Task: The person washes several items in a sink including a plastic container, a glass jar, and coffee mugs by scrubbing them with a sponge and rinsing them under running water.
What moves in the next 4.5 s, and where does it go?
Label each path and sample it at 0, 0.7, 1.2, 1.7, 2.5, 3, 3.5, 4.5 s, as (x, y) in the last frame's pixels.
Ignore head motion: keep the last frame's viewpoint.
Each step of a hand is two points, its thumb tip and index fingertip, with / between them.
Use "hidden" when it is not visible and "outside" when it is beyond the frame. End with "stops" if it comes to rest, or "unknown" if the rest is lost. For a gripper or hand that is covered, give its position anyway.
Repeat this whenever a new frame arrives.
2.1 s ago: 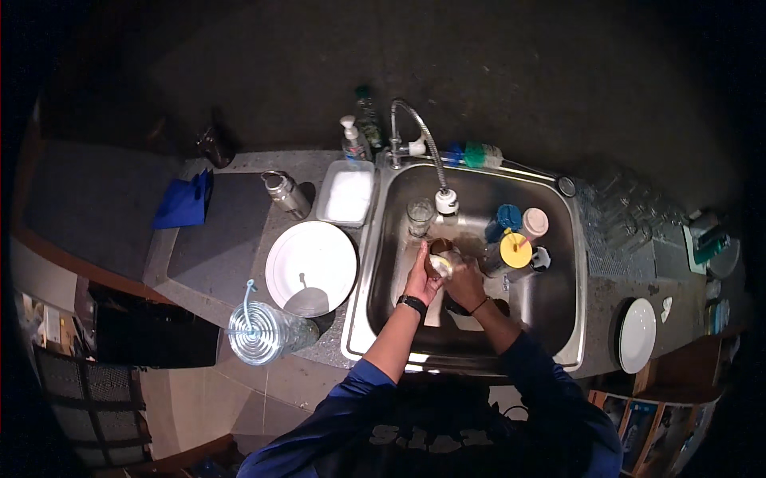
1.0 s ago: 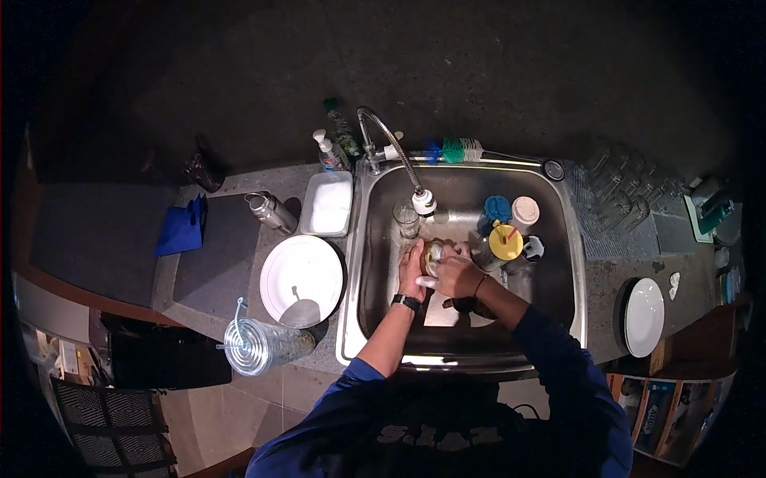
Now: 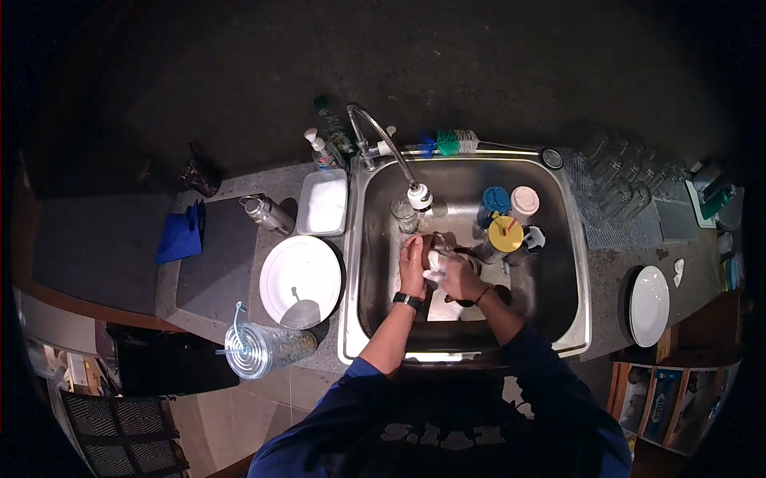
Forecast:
yellow soapy sponge: (434, 263) (437, 251) (444, 248) (448, 264) (446, 263) (469, 241) (458, 253) (455, 252)
brown ceramic mug: (436, 253) (432, 248) (439, 250) (435, 245) (437, 243) (451, 234) (455, 237) (453, 256)
left hand: (413, 241)/(420, 236) (416, 236)/(422, 230) (420, 231)/(430, 230) (417, 234)/(422, 230) (421, 236)/(431, 229) (436, 241)/(440, 228) (445, 235)/(453, 236) (457, 261)/(444, 240)
right hand: (428, 274)/(434, 263) (427, 273)/(428, 260) (432, 276)/(434, 266) (452, 261)/(452, 262) (440, 271)/(449, 246) (455, 244)/(456, 237) (447, 263)/(456, 247) (454, 255)/(452, 244)

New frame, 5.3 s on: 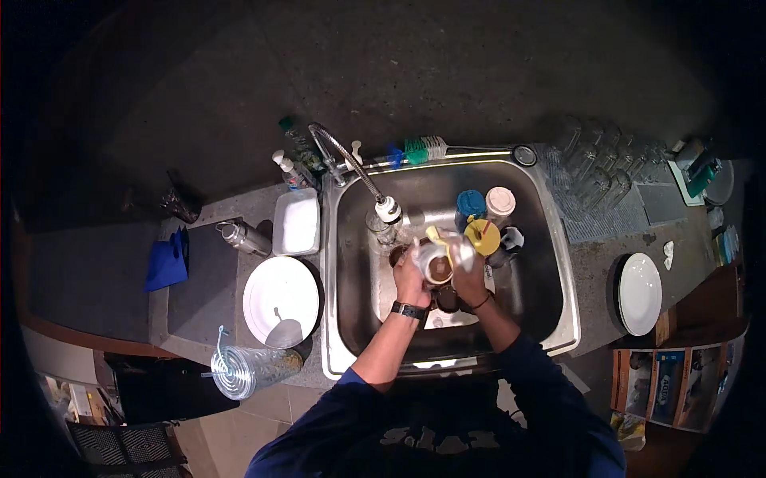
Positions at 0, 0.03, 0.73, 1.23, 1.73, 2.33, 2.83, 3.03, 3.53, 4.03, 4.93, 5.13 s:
yellow soapy sponge: (440, 240) (438, 244) (441, 251) (448, 276) (420, 245) (438, 259) (510, 278) (514, 291) (488, 286) (449, 248) (440, 243) (424, 245)
brown ceramic mug: (437, 264) (437, 265) (426, 259) (427, 276) (390, 258) (387, 302) (392, 313) stops
brown ceramic mug: (399, 256) (399, 256) (399, 256) (399, 256) (399, 256) (399, 256) (408, 249) (411, 248) (425, 248) (418, 252) (412, 273) (408, 276)
left hand: (415, 244)/(426, 243) (416, 245)/(425, 245) (402, 251)/(415, 247) (410, 253)/(409, 265) (409, 266)/(395, 252) (400, 305)/(398, 280) (410, 271)/(384, 246) (420, 268)/(400, 247) (416, 241)/(423, 248) (406, 238)/(422, 243) (393, 253)/(433, 250) (395, 252)/(430, 250)
right hand: (450, 248)/(448, 235) (441, 258)/(441, 242) (441, 257)/(440, 242) (439, 254)/(425, 255) (411, 242)/(417, 241) (431, 254)/(434, 248) (502, 291)/(498, 273) (509, 294)/(509, 278) (483, 278)/(483, 276) (441, 244)/(446, 240) (432, 256)/(439, 243) (431, 278)/(435, 262)

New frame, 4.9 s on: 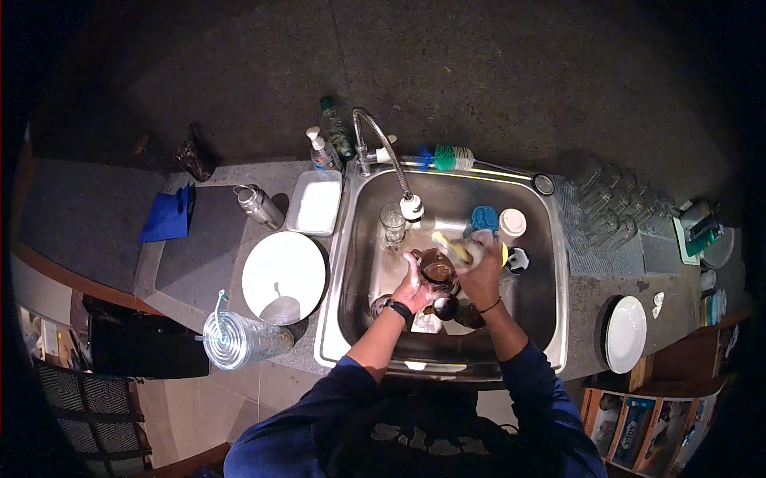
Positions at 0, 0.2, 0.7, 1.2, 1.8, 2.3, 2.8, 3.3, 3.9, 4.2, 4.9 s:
yellow soapy sponge: (455, 249) (438, 248) (436, 261) (436, 253) (427, 260) (429, 259) (427, 273) (443, 270) (457, 277) (451, 266) (446, 269)
brown ceramic mug: (437, 269) (435, 269) (433, 261) (433, 259) (421, 260) (426, 256) (424, 261) (434, 254) (441, 259) (446, 252) (443, 283)
left hand: (406, 249)/(443, 254) (407, 249)/(440, 254) (417, 249)/(436, 244) (418, 246)/(431, 242) (420, 250)/(422, 242) (408, 244)/(423, 240) (414, 242)/(431, 250) (425, 246)/(430, 242) (431, 245)/(437, 247) (432, 258)/(436, 245) (425, 252)/(458, 264)
right hand: (445, 259)/(454, 248) (438, 280)/(444, 266) (432, 301)/(436, 271) (420, 292)/(430, 261) (417, 288)/(420, 272) (416, 280)/(417, 261) (425, 306)/(421, 276) (429, 285)/(432, 271) (456, 278)/(459, 274) (450, 251)/(451, 255) (437, 280)/(433, 261)

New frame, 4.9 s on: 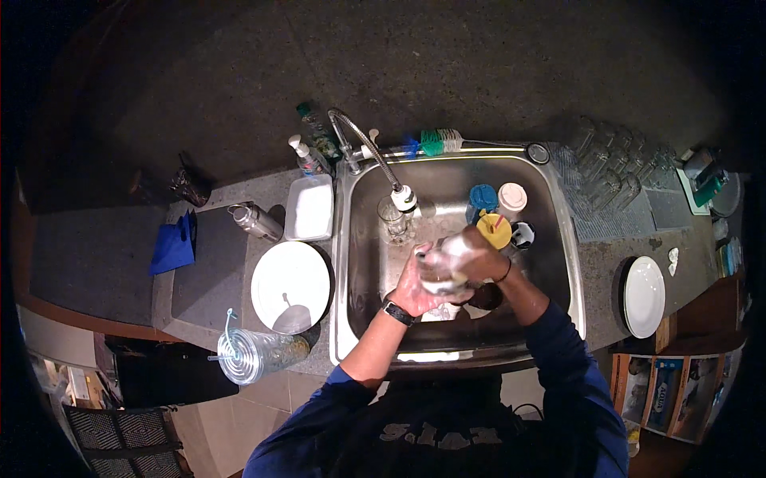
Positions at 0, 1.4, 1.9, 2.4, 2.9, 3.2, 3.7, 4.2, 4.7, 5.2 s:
yellow soapy sponge: (448, 257) (453, 274) (446, 256) (455, 246) (527, 290) (538, 297) (532, 305) (476, 277) (464, 253) (456, 219)
brown ceramic mug: (442, 274) (434, 265) (418, 252) (411, 265) (393, 271) (394, 279) stops
brown ceramic mug: (456, 295) (456, 295) (456, 295) (456, 295) (456, 295) (459, 291) (456, 266) (461, 258) (437, 262) (423, 250)
left hand: (424, 243)/(459, 250) (417, 248)/(417, 258) (432, 272)/(417, 242) (415, 281)/(401, 250) (416, 291)/(398, 258) (454, 313)/(460, 281) (451, 250)/(455, 261) (465, 244)/(454, 248) (422, 242)/(443, 248) (404, 238)/(423, 237)
right hand: (440, 269)/(434, 251) (441, 253)/(429, 258) (436, 234)/(432, 237) (450, 243)/(458, 241) (526, 273)/(527, 281) (540, 279)/(537, 289) (530, 289)/(528, 299) (477, 253)/(475, 250) (451, 240)/(461, 232) (444, 220)/(446, 209)

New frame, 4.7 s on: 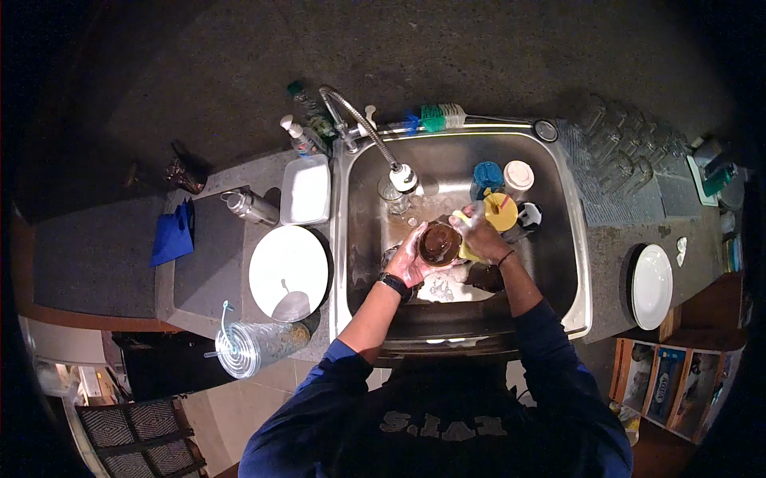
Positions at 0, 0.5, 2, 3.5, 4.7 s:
yellow soapy sponge: (467, 233) (458, 198) (387, 130) (454, 233) (451, 218)
brown ceramic mug: (438, 244) (422, 232) (438, 229) (448, 222) (448, 223)
left hand: (423, 223)/(445, 229) (404, 218)/(424, 216) (430, 216)/(441, 215) (434, 204)/(455, 207) (432, 208)/(446, 208)
right hand: (453, 220)/(463, 211) (444, 199)/(447, 188) (384, 137)/(389, 128) (454, 250)/(454, 229) (434, 256)/(446, 231)

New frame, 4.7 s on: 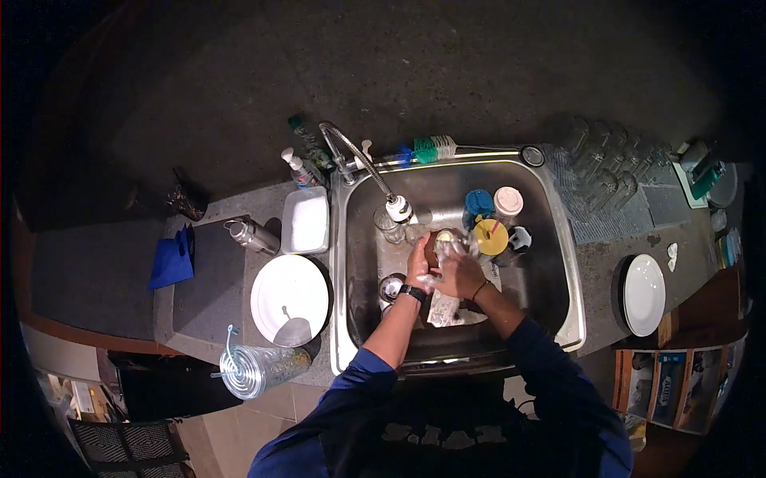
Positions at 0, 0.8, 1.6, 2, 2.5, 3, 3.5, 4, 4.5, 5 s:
yellow soapy sponge: (445, 245) (454, 262) (464, 261) (473, 253) (464, 260) (474, 267) (464, 276) (483, 262) (458, 247) (454, 251)
brown ceramic mug: (443, 250) (446, 249) (450, 254) (452, 250) (456, 248) (462, 255) (463, 259) (466, 276) (451, 263) (448, 267)
left hand: (427, 236)/(440, 236) (436, 237)/(438, 231) (449, 246)/(448, 231) (448, 245)/(450, 234) (442, 230)/(462, 237) (453, 245)/(453, 235) (445, 244)/(466, 246) (447, 246)/(483, 261) (434, 240)/(451, 243) (428, 241)/(452, 242)
right hand: (430, 281)/(441, 257) (443, 264)/(449, 254) (457, 276)/(452, 262) (461, 259)/(459, 251) (472, 292)/(468, 271) (468, 265)/(470, 259) (459, 284)/(461, 269) (471, 276)/(467, 268) (459, 258)/(461, 239) (456, 258)/(453, 240)

